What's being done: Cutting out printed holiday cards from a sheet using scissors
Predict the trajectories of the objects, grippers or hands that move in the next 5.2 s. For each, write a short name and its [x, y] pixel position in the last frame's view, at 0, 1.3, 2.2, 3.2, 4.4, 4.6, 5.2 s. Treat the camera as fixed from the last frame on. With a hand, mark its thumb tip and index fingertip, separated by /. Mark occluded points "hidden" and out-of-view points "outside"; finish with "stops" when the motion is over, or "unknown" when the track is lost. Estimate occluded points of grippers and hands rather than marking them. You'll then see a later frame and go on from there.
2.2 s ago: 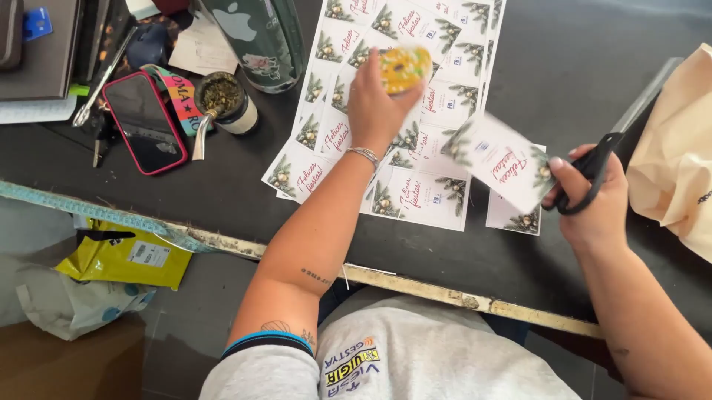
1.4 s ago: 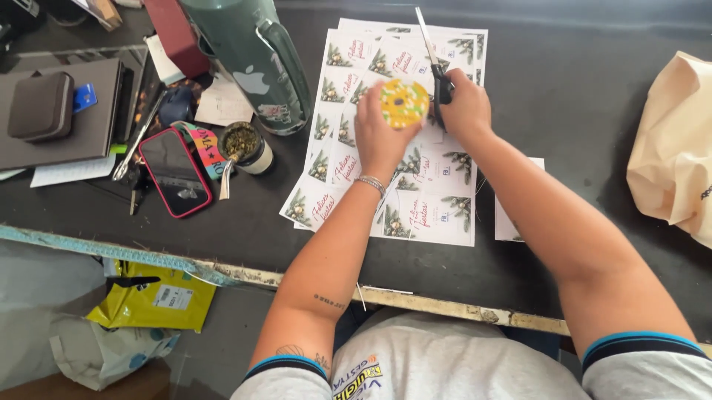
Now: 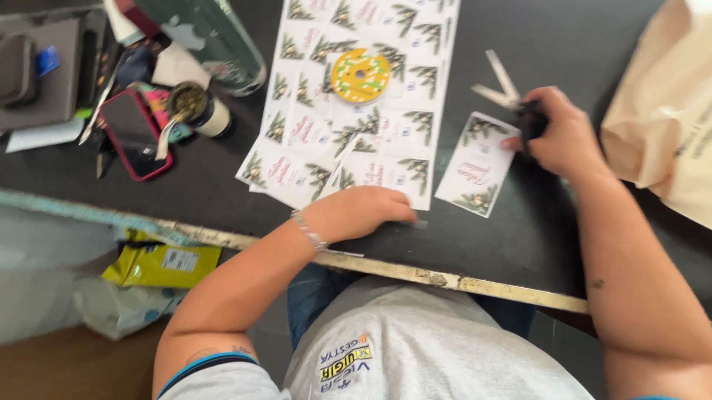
black-handled scissors: [521, 109] [558, 90] [564, 89] [557, 91] [479, 152] [468, 149] [452, 167]
cut-out holiday card: [476, 164] [478, 173] [501, 162] [476, 165] [428, 117] [425, 113] [353, 70]
smartphone in pink case: [136, 133] [124, 141] [126, 117] [129, 134] stops
left hand: [392, 219]/[412, 224] [158, 157]/[143, 152] [154, 115]/[94, 112] [376, 156]/[357, 115] [436, 178]/[440, 123] [429, 164]/[439, 124] [399, 129]/[388, 89]
right hand: [505, 143]/[526, 105] [517, 121]/[542, 97] [523, 121]/[546, 99] [514, 124]/[537, 100] [449, 180]/[466, 156] [445, 182]/[459, 154] [436, 203]/[440, 186]

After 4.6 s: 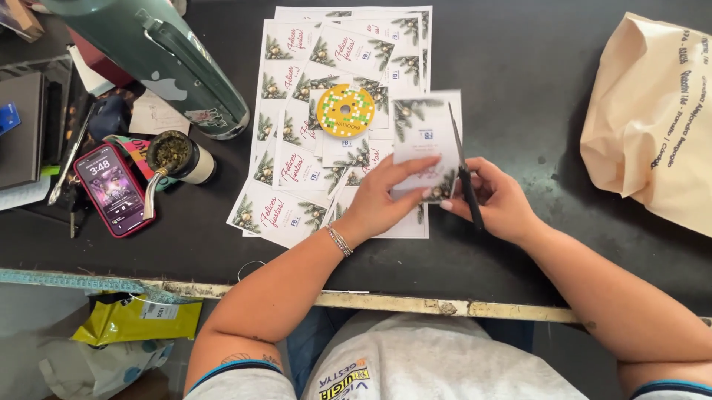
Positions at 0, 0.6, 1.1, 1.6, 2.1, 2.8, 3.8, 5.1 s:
black-handled scissors: [463, 172] [449, 191] stops
cut-out holiday card: [427, 147] [372, 118] [377, 126] stops
left hand: [430, 191]/[437, 153] [399, 162]/[386, 125] [406, 169]/[390, 132] stops
right hand: [444, 205]/[454, 177] [439, 228]/[439, 210] [442, 227]/[439, 209] [442, 228]/[438, 211] [441, 226]/[439, 214] stops

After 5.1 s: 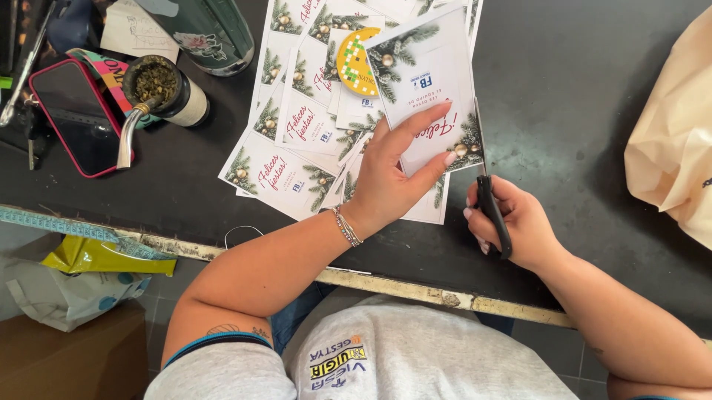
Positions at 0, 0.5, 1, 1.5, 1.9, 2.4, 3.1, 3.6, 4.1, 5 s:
black-handled scissors: [484, 180] [484, 179] [488, 177] [491, 180] [490, 187] [492, 181] [491, 183] [502, 176] [501, 176] [489, 182]
cut-out holiday card: [424, 93] [423, 92] [429, 95] [438, 103] [440, 113] [441, 113] [438, 112] [456, 129] [455, 131] [438, 144]
left hand: [456, 154]/[448, 101] [453, 155]/[445, 101] [454, 159]/[445, 101] [461, 168]/[456, 107] [462, 176]/[459, 118] [463, 175]/[458, 118] [463, 175]/[458, 116] [471, 192]/[469, 129] [472, 192]/[471, 133] [445, 148]/[441, 102]

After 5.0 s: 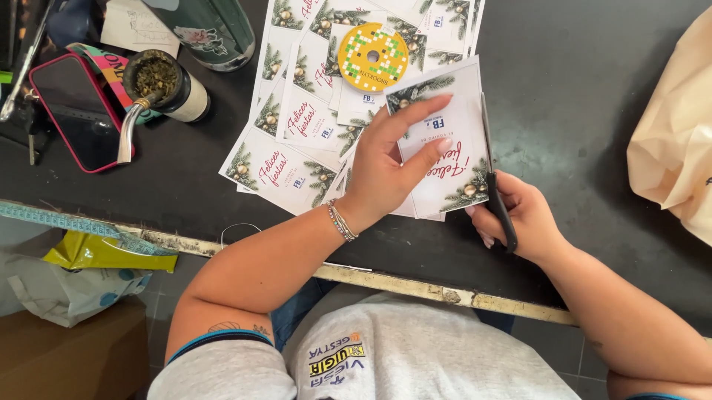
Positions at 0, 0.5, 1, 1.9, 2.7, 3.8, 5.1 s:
black-handled scissors: [491, 178] [507, 178] [509, 180] [506, 179] [511, 172] [533, 146] [543, 159]
cut-out holiday card: [441, 139] [459, 159] [461, 160] [460, 161] [463, 171] [461, 151] [461, 165]
left hand: [447, 142]/[444, 96] [462, 161]/[457, 110] [463, 165]/[459, 114] [461, 170]/[457, 117] [467, 176]/[464, 118] [454, 145]/[472, 114] [456, 163]/[478, 128]
right hand: [469, 208]/[478, 207] [471, 215]/[481, 199] [474, 216]/[482, 202] [471, 213]/[480, 196] [464, 209]/[477, 185] [520, 188]/[523, 179] [542, 205]/[531, 194]

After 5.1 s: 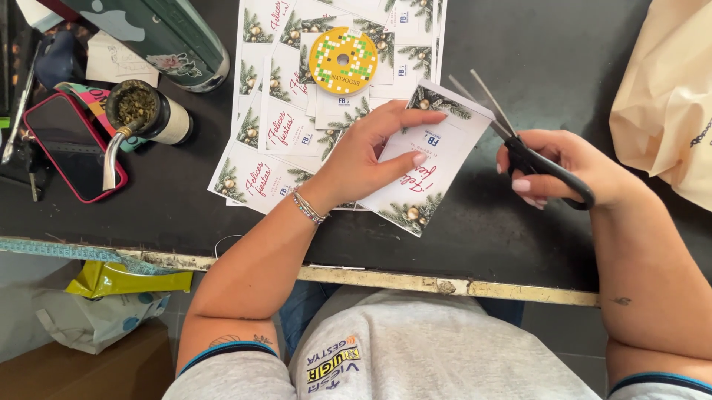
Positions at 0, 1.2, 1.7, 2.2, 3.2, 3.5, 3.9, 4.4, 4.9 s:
black-handled scissors: [513, 141] [497, 136] [500, 133] [497, 182] [594, 89] [577, 106] [510, 134] [444, 187] [454, 173]
cut-out holiday card: [427, 157] [454, 180] [455, 168] [410, 100] [469, 118] [453, 129] [388, 133] [333, 127] [371, 142]
left hand: [422, 155]/[439, 118] [443, 193]/[449, 143] [442, 184]/[442, 126] [381, 100]/[365, 56] [361, 88]/[397, 94] [454, 199]/[454, 193] [423, 133]/[443, 159] [376, 115]/[400, 125] [418, 147]/[434, 161]
right hand: [516, 187]/[506, 177] [450, 178]/[471, 165] [450, 165]/[469, 147] [501, 216]/[495, 196] [525, 131]/[550, 112] [504, 147]/[532, 128] [463, 170]/[476, 155] [439, 228]/[438, 216] [443, 214]/[440, 203]

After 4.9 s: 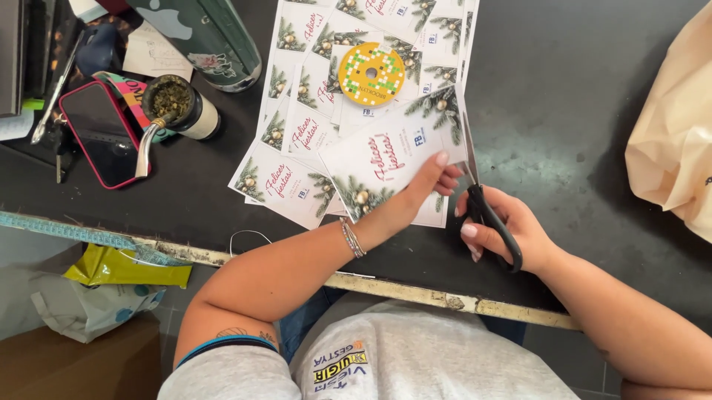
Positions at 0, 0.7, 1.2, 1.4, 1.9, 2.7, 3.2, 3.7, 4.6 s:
left hand: [442, 160]/[455, 175] [451, 168]/[470, 179] [454, 167]/[469, 178] [454, 168]/[471, 179] [457, 169]/[472, 178] [452, 174]/[465, 182] stops
right hand: [462, 228]/[458, 217] [464, 225]/[458, 207] [461, 223]/[455, 203] [460, 223]/[455, 202] [461, 224]/[455, 204] [462, 221]/[460, 213] [461, 221]/[459, 214] [461, 220]/[464, 214] [460, 219]/[466, 215]

